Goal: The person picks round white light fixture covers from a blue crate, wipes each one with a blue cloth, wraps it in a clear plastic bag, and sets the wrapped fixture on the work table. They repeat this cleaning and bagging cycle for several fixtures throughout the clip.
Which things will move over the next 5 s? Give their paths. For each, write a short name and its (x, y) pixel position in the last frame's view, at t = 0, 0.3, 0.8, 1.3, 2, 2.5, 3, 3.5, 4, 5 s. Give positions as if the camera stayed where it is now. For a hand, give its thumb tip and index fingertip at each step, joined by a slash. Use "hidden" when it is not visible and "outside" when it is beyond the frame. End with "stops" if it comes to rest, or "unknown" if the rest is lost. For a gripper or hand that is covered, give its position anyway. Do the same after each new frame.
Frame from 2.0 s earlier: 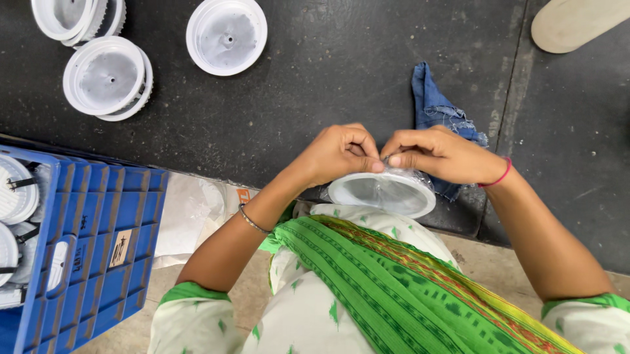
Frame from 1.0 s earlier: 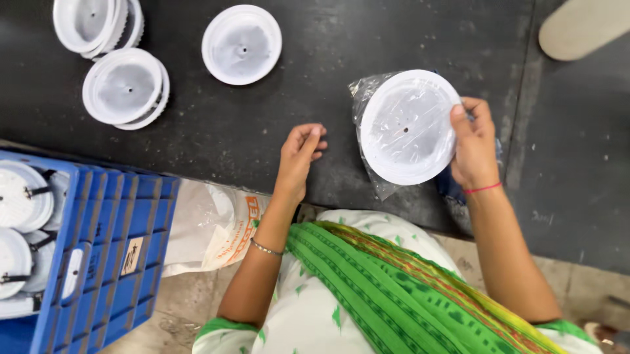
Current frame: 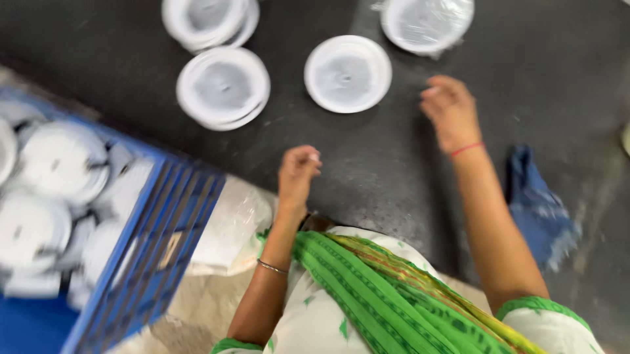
round white light fixture cover: (348, 74) (345, 77) (395, 130) (399, 139) (403, 141) (404, 135) (399, 142) (398, 141) (393, 134) (397, 130)
blue denim cloth: (539, 208) (539, 208) (546, 223) (429, 183) (401, 165) (426, 186) (443, 203) (453, 228) (423, 234) (421, 171)
left hand: (312, 156)/(308, 150) (307, 82)/(294, 69) (360, 125)/(359, 109) (376, 135)/(371, 115) (378, 131)/(374, 114) (368, 117)/(377, 113) (378, 126)/(372, 114) (371, 122)/(370, 115) (346, 111)/(343, 97) (372, 166)/(358, 160)
right hand: (430, 89)/(431, 78) (492, 180)/(499, 167) (531, 173)/(534, 156) (437, 132)/(441, 117) (400, 119)/(393, 100) (385, 182)/(367, 160) (443, 157)/(434, 137) (417, 196)/(410, 176) (373, 227)/(363, 213) (370, 166)/(354, 147)

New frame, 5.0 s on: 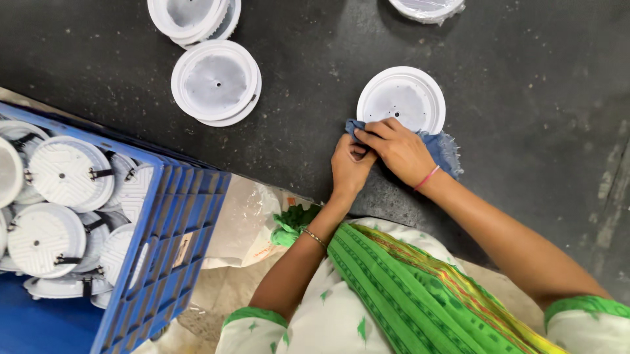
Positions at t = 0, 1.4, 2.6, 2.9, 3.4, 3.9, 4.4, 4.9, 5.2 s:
round white light fixture cover: (401, 108) (399, 112) (394, 110) (394, 109) (426, 123) (421, 135) (431, 125) (440, 123) (439, 136)
blue denim cloth: (429, 149) (413, 141) (435, 199) (444, 211) (553, 229) stops
left hand: (378, 148)/(363, 143) (388, 152)/(371, 147) (354, 146)/(356, 118) (364, 150)/(374, 136) (377, 113)/(378, 109) (372, 132)/(375, 130) (379, 123)/(380, 120) (433, 160)/(443, 145) (434, 172)/(438, 151)
right hand: (375, 149)/(357, 131) (413, 85)/(400, 67) (390, 174)/(381, 154) (427, 195)/(412, 178) (523, 200)/(529, 180) (533, 194)/(537, 175) (529, 193)/(533, 179) (559, 186)/(562, 174) unknown

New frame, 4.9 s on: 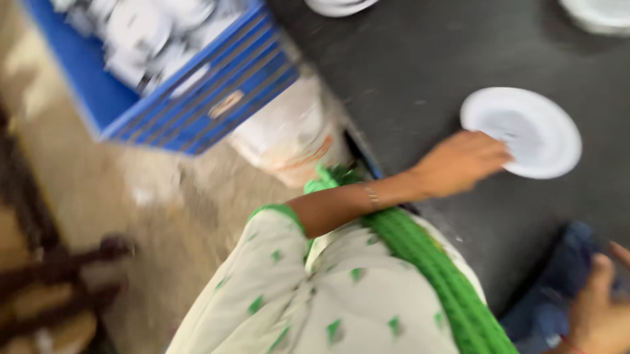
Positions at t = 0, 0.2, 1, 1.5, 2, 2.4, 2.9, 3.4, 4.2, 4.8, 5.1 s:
round white light fixture cover: (521, 133) (512, 140) (509, 145) (509, 145) (509, 145) (509, 145) (509, 145) (509, 145) (509, 145) (509, 145) (517, 139)
clear plastic bag: hidden hidden hidden hidden (337, 156) (407, 253) (450, 337) (487, 287) (412, 110) (411, 64) (407, 66)
left hand: (486, 168)/(507, 158) (480, 176)/(499, 156) (303, 141)/(308, 135) (300, 146)/(302, 128) (326, 195)/(335, 179) (380, 260)/(399, 239) (431, 326)/(472, 334) (419, 324)/(452, 347) (371, 78)/(369, 68) (425, 139)/(435, 86) (414, 115)/(441, 89)

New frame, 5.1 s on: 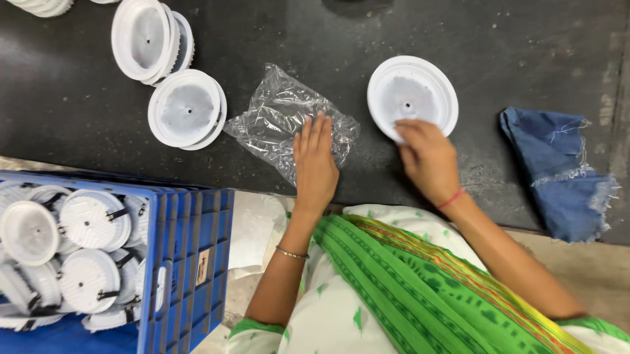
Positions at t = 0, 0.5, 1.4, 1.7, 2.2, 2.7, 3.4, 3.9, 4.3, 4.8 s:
round white light fixture cover: (411, 100) (454, 154) (451, 155) (449, 153) (415, 125) (408, 113) (411, 113) (410, 110) (414, 106) (431, 180)
clear plastic bag: (288, 124) (344, 110) (358, 131) (377, 118) (425, 124) (416, 115) (426, 118) (425, 114) (421, 105) (438, 134)
left hand: (330, 146)/(327, 114) (398, 105)/(400, 91) (407, 127)/(419, 101) (444, 157)/(463, 117) (504, 185)/(528, 149) (407, 186)/(421, 119) (434, 184)/(448, 118) (434, 179)/(449, 119) (431, 137)/(446, 129) (408, 129)/(422, 134)
right hand: (404, 145)/(401, 128) (505, 163)/(488, 143) (493, 163)/(472, 146) (492, 161)/(472, 145) (476, 150)/(454, 134) (441, 130)/(448, 115) (470, 166)/(470, 152) (456, 145)/(459, 135) (504, 148)/(507, 141) (477, 139)/(457, 143)

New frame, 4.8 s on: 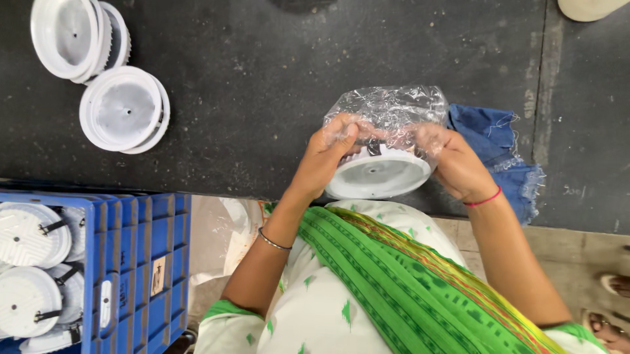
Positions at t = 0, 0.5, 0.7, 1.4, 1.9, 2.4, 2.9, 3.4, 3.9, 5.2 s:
round white light fixture cover: (378, 174) (392, 181) (393, 181) (394, 190) (404, 197) (404, 192) (388, 188) (381, 180) (409, 82) outside
clear plastic bag: (384, 130) (402, 146) (406, 150) (394, 175) (405, 182) (401, 178) (389, 179) (382, 171) (410, 82) outside
left hand: (354, 126)/(368, 130) (378, 120)/(399, 118) (384, 116)/(405, 116) (383, 152)/(380, 144) (410, 223)/(398, 170) (402, 170)/(384, 165) (382, 168)/(377, 146) (379, 153)/(377, 137) (331, 101)/(343, 97) outside
right hand: (420, 133)/(404, 138) (415, 161)/(398, 146) (417, 171)/(400, 150) (404, 176)/(394, 157) (405, 176)/(399, 155) (399, 172)/(398, 155) (405, 173)/(394, 160) (400, 172)/(390, 151) (441, 112)/(431, 94) (384, 140)/(382, 129)

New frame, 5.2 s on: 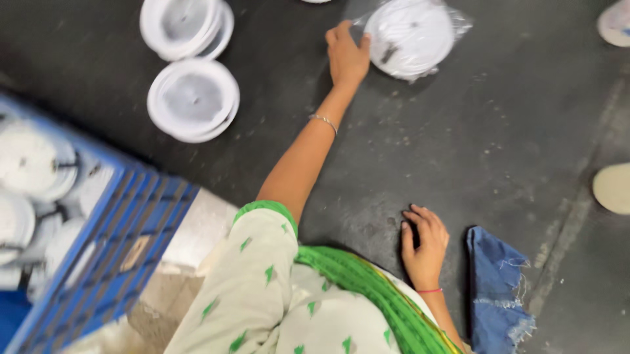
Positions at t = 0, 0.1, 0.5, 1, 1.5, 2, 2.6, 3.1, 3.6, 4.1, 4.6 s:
round white light fixture cover: (409, 36) (401, 56) stops
round white light fixture cover: (191, 97) (191, 97) (191, 97) (191, 97) (194, 94) (219, 116) (353, 196) (397, 200) (401, 203) stops
blue denim cloth: (498, 290) (498, 290) (498, 290) (498, 290) (498, 290) (498, 290) (488, 286) (502, 286) (430, 240) (407, 221) (409, 227)
clear plastic bag: (413, 34) (400, 55) stops
left hand: (372, 34)/(353, 17) (360, 64)/(344, 46) (289, 235)/(280, 222) (244, 239)/(232, 231) (200, 112)/(198, 124) (207, 134)/(203, 142) (321, 170)/(323, 163) (368, 168)/(368, 163) (376, 202)/(378, 168) (374, 206)/(384, 167) (375, 205)/(382, 172)
right hand: (406, 225)/(408, 215) (409, 224)/(411, 215) (407, 218)/(403, 211) (285, 204)/(279, 191) (295, 195)/(292, 188) (300, 192)/(297, 186) (479, 255)/(485, 241) (474, 250)/(477, 236) (440, 200)/(446, 188) (406, 180)/(409, 158) (424, 195)/(434, 173)

